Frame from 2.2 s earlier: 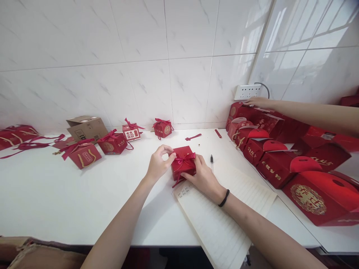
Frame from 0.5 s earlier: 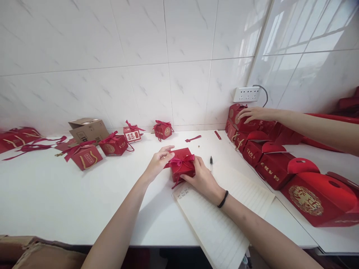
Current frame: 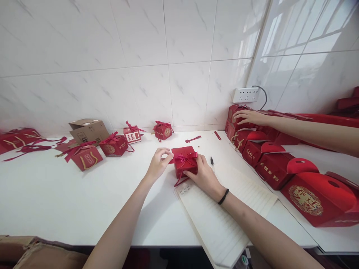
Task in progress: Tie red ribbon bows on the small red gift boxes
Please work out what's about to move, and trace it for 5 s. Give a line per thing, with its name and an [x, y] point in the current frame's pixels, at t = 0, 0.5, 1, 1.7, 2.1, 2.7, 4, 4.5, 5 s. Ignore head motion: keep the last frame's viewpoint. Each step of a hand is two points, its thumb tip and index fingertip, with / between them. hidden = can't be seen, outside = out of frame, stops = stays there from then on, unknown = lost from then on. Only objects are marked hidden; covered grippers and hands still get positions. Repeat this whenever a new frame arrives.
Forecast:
left hand: [172, 154]/[171, 157] [175, 153]/[172, 161] [176, 155]/[172, 157] [178, 159]/[175, 160] [183, 170]/[180, 172] [170, 152]/[169, 154] [182, 163]/[182, 164] stops
right hand: [186, 171]/[190, 159] [187, 169]/[190, 156] [187, 170]/[190, 157] [187, 170]/[190, 157] [190, 168]/[190, 157] [186, 170]/[190, 158] [193, 164]/[198, 175] [179, 178]/[188, 190] [179, 177]/[183, 188]

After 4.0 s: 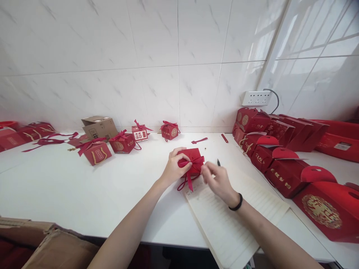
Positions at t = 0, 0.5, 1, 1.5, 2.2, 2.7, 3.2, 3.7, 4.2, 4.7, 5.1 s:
right hand: [201, 164]/[206, 175] [187, 178]/[195, 190] [187, 176]/[190, 188] [182, 179]/[183, 189] [194, 176]/[202, 189] [202, 177]/[211, 184] [214, 184]/[219, 191] [199, 162]/[202, 165] [201, 158]/[205, 165] stops

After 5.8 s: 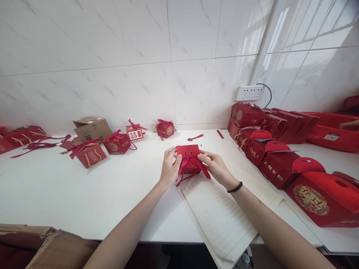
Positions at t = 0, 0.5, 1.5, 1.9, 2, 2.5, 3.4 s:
small red gift box with ribbon bow: [189, 160] [189, 160] [193, 159] [196, 154] [197, 154] [195, 156] [190, 160]
left hand: [179, 155]/[179, 160] [178, 155]/[179, 160] [190, 162]/[182, 154] [188, 160]/[183, 164] [188, 159]/[182, 163] [183, 170]/[179, 169] [183, 156]/[181, 163]
right hand: [197, 154]/[203, 162] [199, 154]/[207, 162] [192, 169]/[199, 142] [194, 165]/[202, 141] [195, 165]/[202, 141] [195, 166]/[200, 142] [191, 171]/[194, 146]

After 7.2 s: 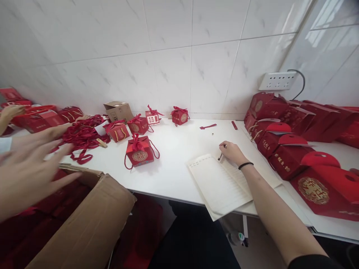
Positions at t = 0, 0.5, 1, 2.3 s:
clear pen with black grip: [222, 155] [219, 146] [219, 145] [222, 151]
right hand: [222, 147]/[220, 145] [210, 137]/[209, 145] [203, 144]/[207, 150] [204, 156]/[211, 160]

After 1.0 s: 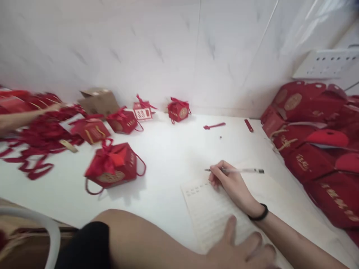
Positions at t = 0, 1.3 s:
clear pen with black grip: [236, 170] [240, 181]
right hand: [209, 166]/[215, 174] [209, 182]/[221, 193]

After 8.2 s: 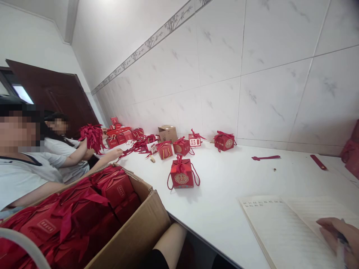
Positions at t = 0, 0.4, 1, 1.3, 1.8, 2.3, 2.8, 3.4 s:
small red gift box with ribbon bow: [182, 173] [182, 173] [188, 169] [242, 155] [254, 174] [254, 178] [253, 175] [259, 178]
clear pen with black grip: hidden [339, 254] [322, 240] [296, 201] hidden hidden hidden hidden

